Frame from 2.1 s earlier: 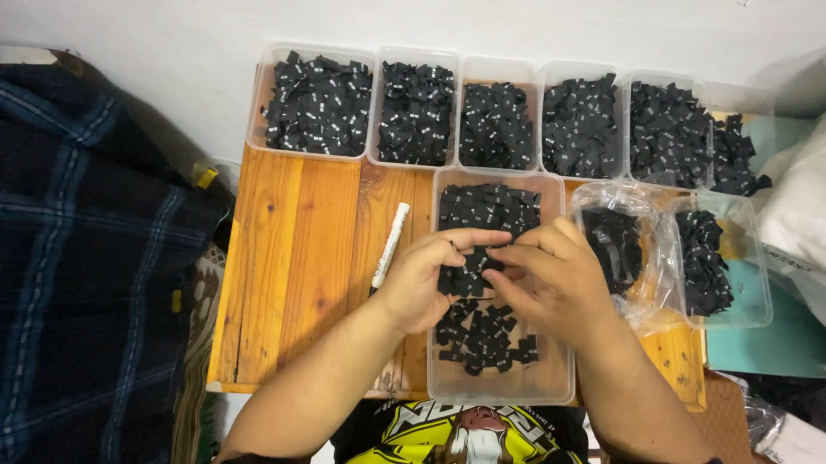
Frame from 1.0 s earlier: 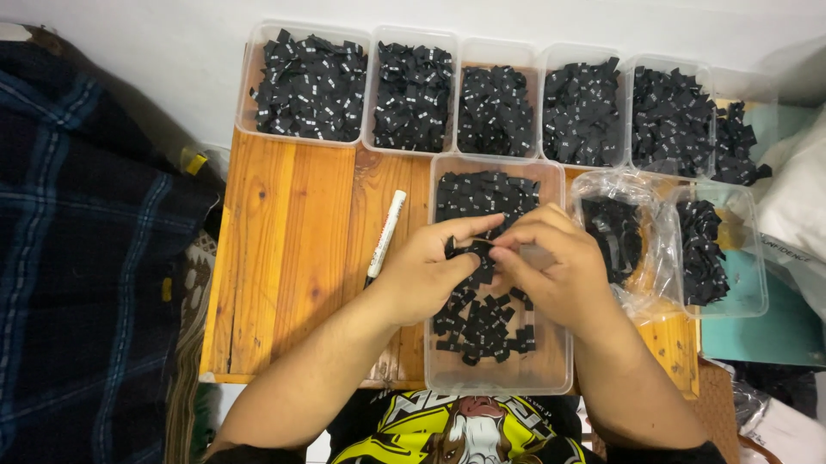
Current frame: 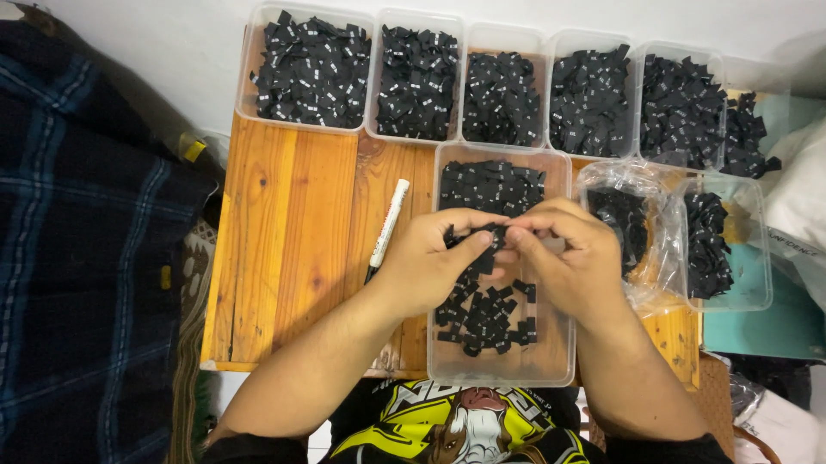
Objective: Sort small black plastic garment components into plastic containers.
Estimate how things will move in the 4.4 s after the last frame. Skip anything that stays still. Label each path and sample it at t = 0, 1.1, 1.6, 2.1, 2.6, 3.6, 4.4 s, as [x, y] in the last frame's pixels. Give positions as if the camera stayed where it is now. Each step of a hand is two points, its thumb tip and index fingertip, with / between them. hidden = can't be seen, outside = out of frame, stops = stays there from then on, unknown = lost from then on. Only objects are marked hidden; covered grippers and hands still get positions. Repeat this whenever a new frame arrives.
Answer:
left hand: [492, 236]/[515, 218] [493, 236]/[507, 213] [494, 236]/[503, 218] [500, 245]/[505, 222] [496, 242]/[504, 217] [468, 229]/[493, 213] [456, 206]/[510, 211]
right hand: [507, 229]/[509, 225] [527, 221]/[532, 223] [515, 226]/[517, 213] [518, 222]/[522, 228] [527, 208]/[529, 200] [502, 238]/[508, 230] [502, 239]/[505, 230]

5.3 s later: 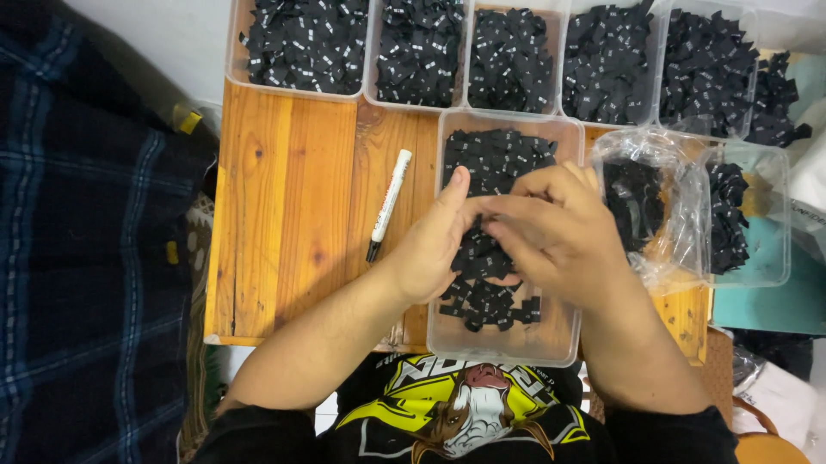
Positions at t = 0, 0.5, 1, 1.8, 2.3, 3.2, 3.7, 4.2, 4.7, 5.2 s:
bunch of small black labels: [480, 253] [482, 246] [480, 238] [484, 231] [466, 214] [476, 221] [476, 235] [479, 232] [479, 229] [478, 217]
small black label: hidden hidden hidden hidden hidden hidden hidden [505, 212] [532, 192] hidden
left hand: [459, 172]/[531, 198] [459, 164]/[535, 201] [486, 221]/[516, 186] [486, 228]/[516, 182] [458, 189]/[495, 165] [473, 182]/[518, 184] [479, 190]/[526, 194] [475, 191]/[512, 195] [483, 210]/[522, 196] [479, 216]/[517, 189]
right hand: [488, 215]/[485, 201] [512, 198]/[514, 195] [560, 162]/[545, 153] [514, 213]/[519, 202] [491, 232]/[502, 198] [504, 211]/[507, 191] [498, 213]/[501, 210] [507, 207]/[512, 212] [539, 186]/[538, 187] [544, 170]/[545, 158]

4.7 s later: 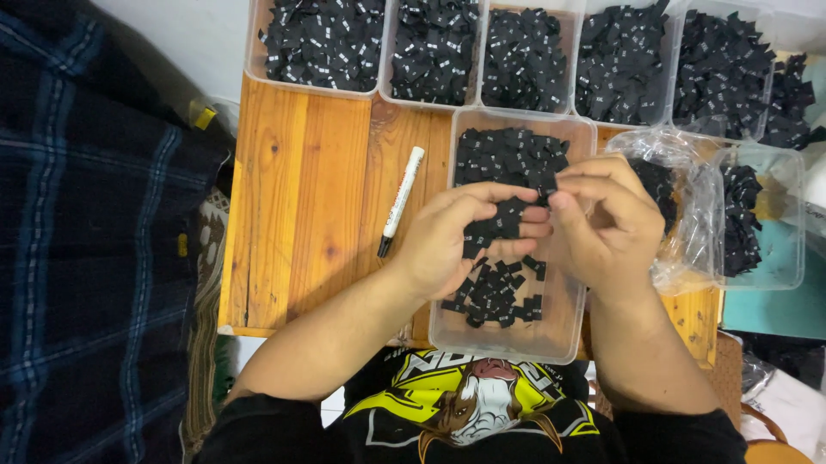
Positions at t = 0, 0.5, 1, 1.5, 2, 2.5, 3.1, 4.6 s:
bunch of small black labels: [492, 227] [491, 215] [485, 214] [494, 214] [483, 215] [479, 216] stops
small black label: hidden hidden hidden [523, 197] [526, 203] [551, 193] hidden hidden
left hand: [496, 208]/[536, 195] [492, 215]/[531, 187] [499, 207]/[523, 183] [492, 212]/[525, 181] [517, 215]/[529, 191] [519, 213]/[526, 203] [512, 210]/[524, 200] [503, 199]/[519, 194]
right hand: [553, 185]/[552, 186] [558, 169]/[559, 157] [527, 199]/[536, 197] [527, 196]/[532, 180] [529, 201]/[533, 198] [556, 179]/[555, 184] [550, 177]/[547, 170] [558, 176]/[560, 164]

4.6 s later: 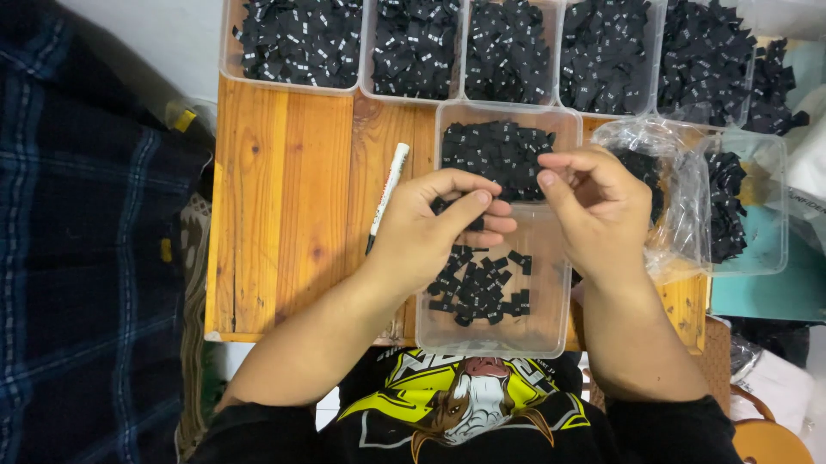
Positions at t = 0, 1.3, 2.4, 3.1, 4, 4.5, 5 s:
left hand: [487, 196]/[503, 190] [454, 171]/[484, 172] stops
right hand: [543, 170]/[543, 158] [535, 168]/[539, 136] [531, 171]/[535, 138] [520, 173]/[517, 139] [517, 176]/[512, 140] [515, 178]/[506, 146] [515, 178]/[508, 148]

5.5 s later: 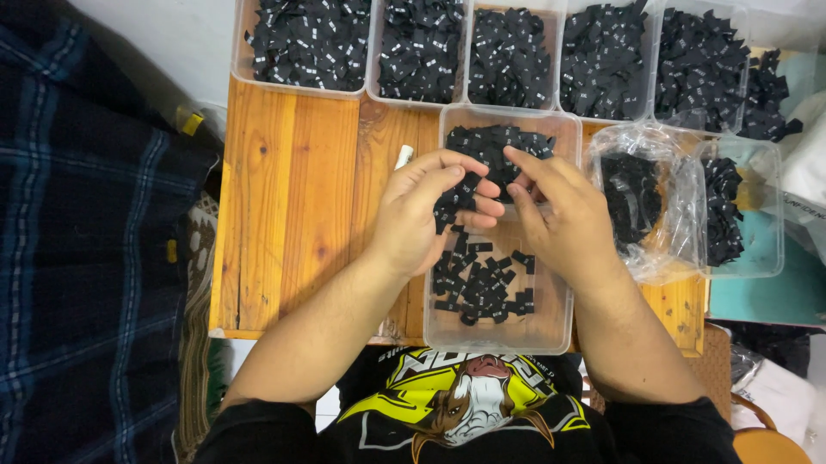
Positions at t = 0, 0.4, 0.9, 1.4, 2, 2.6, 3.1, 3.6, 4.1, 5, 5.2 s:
bunch of small black labels: [456, 201] [455, 201] [457, 201] [437, 195] [442, 199] [444, 201] [444, 203] [445, 204] [454, 210] [465, 225] [466, 221]
left hand: [460, 169]/[486, 172] [460, 168]/[486, 173] [461, 168]/[487, 173] [444, 161]/[468, 162] [452, 166]/[478, 167] [454, 169]/[479, 170] [454, 170]/[480, 171] [456, 172]/[481, 173] [459, 189]/[500, 172] [470, 210]/[511, 177] [477, 204]/[510, 178]
right hand: [515, 182]/[507, 155] [516, 183]/[507, 154] [516, 183]/[510, 154] [536, 172]/[525, 166] [530, 171]/[526, 174] [520, 176]/[514, 180] [527, 176]/[526, 182] [528, 178]/[526, 184] [546, 175]/[538, 163] [550, 167]/[553, 166] [555, 163]/[555, 167]

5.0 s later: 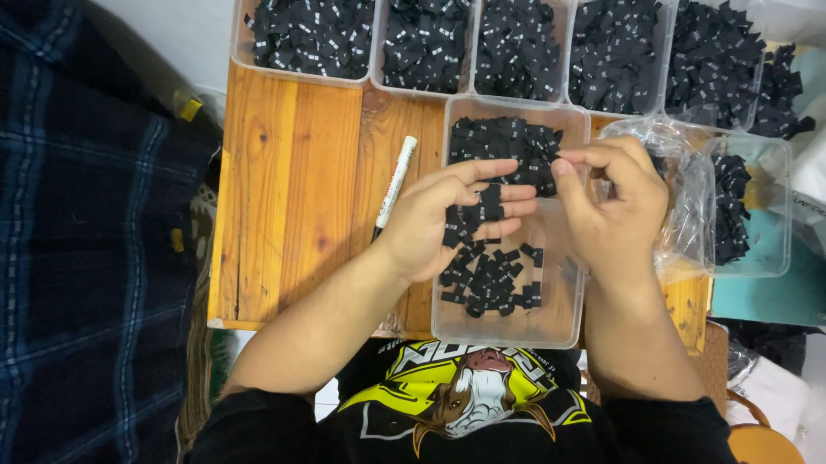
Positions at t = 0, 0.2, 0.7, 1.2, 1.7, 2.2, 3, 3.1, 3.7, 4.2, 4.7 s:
left hand: [476, 199]/[519, 166] [484, 193]/[518, 167] [491, 189]/[518, 183] [473, 205]/[514, 169] [470, 214]/[513, 169] [469, 194]/[514, 162] [479, 206]/[516, 170] [478, 205]/[513, 171] [480, 198]/[517, 165] [482, 204]/[511, 168] [484, 192]/[517, 155]
right hand: [559, 157]/[562, 156] [564, 153]/[564, 157] [568, 146]/[564, 154] [554, 152]/[553, 148] [498, 203]/[501, 201] [562, 151]/[567, 159] [504, 204]/[511, 193] [508, 201]/[514, 196] [556, 155]/[560, 157] [505, 199]/[509, 194] [535, 166]/[539, 146]

